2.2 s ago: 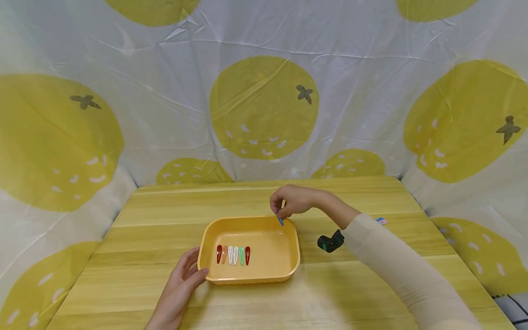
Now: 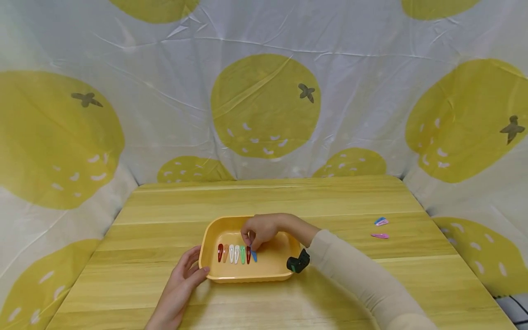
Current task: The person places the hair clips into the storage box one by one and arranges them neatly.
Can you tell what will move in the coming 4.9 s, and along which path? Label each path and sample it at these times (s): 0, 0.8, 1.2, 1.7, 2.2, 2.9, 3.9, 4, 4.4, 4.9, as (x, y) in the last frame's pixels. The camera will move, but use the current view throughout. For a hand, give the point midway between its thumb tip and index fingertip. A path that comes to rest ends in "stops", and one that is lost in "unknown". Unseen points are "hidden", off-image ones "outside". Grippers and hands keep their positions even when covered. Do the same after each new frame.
right hand: (246, 249) (248, 251) (247, 250) (248, 249) (252, 244) (262, 235) (290, 226) (293, 225) (307, 222) (328, 219)

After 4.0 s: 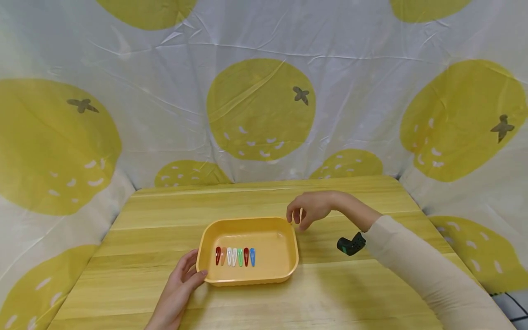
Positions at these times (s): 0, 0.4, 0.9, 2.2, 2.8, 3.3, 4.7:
magenta hair clip: (377, 235) (377, 235) (377, 235) (377, 235) (376, 235) (376, 235) (347, 214)
right hand: (290, 227) (304, 223) (325, 219) (368, 229) (376, 237) (374, 237) (343, 213)

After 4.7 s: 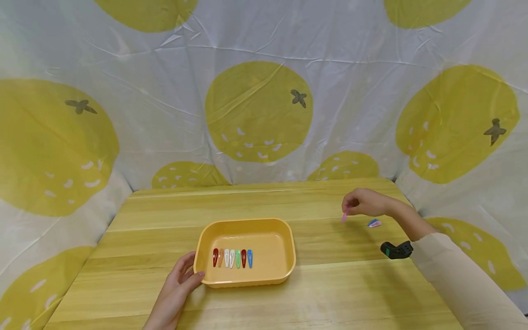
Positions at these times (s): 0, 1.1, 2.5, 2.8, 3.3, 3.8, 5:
magenta hair clip: (344, 215) (324, 220) (293, 223) (287, 223) (273, 229) (259, 241) (257, 259)
right hand: (340, 214) (318, 217) (288, 221) (280, 223) (266, 230) (252, 242) (250, 257)

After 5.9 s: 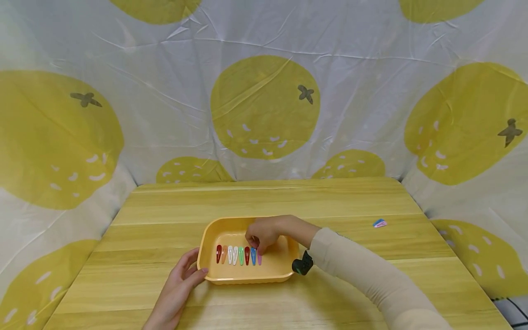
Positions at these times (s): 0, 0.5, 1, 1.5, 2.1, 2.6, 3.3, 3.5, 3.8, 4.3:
right hand: (253, 253) (252, 252) (253, 251) (255, 245) (263, 241) (267, 236) (286, 221) (295, 216) (310, 208) (340, 204)

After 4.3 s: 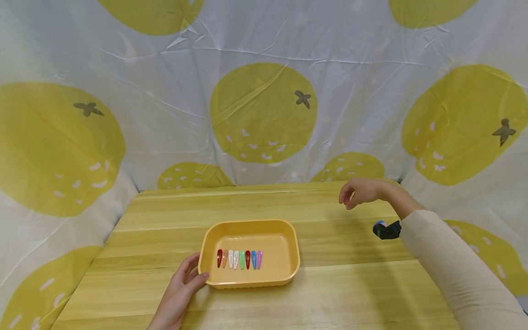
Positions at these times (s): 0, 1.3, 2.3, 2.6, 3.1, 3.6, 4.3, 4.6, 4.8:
light pink hair clip: hidden (380, 227) (377, 224) (375, 221) (363, 213) (347, 212) (333, 213) (328, 215) (324, 214)
right hand: (339, 207) (376, 229) (374, 228) (371, 223) (358, 215) (342, 214) (327, 215) (322, 217) (318, 215)

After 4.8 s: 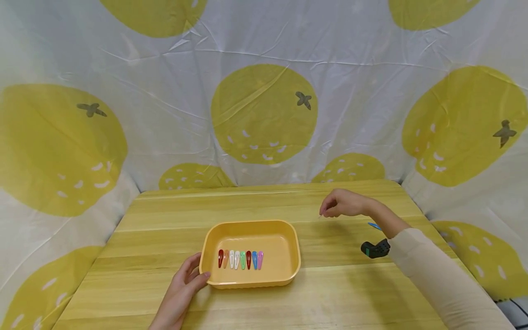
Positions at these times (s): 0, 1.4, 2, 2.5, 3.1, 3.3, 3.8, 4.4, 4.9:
light pink hair clip: (324, 214) (307, 212) (297, 214) (282, 219) (270, 232) (264, 237) (259, 249) (260, 255) (266, 259)
right hand: (319, 216) (301, 210) (291, 210) (276, 215) (261, 228) (257, 232) (251, 243) (252, 249) (259, 254)

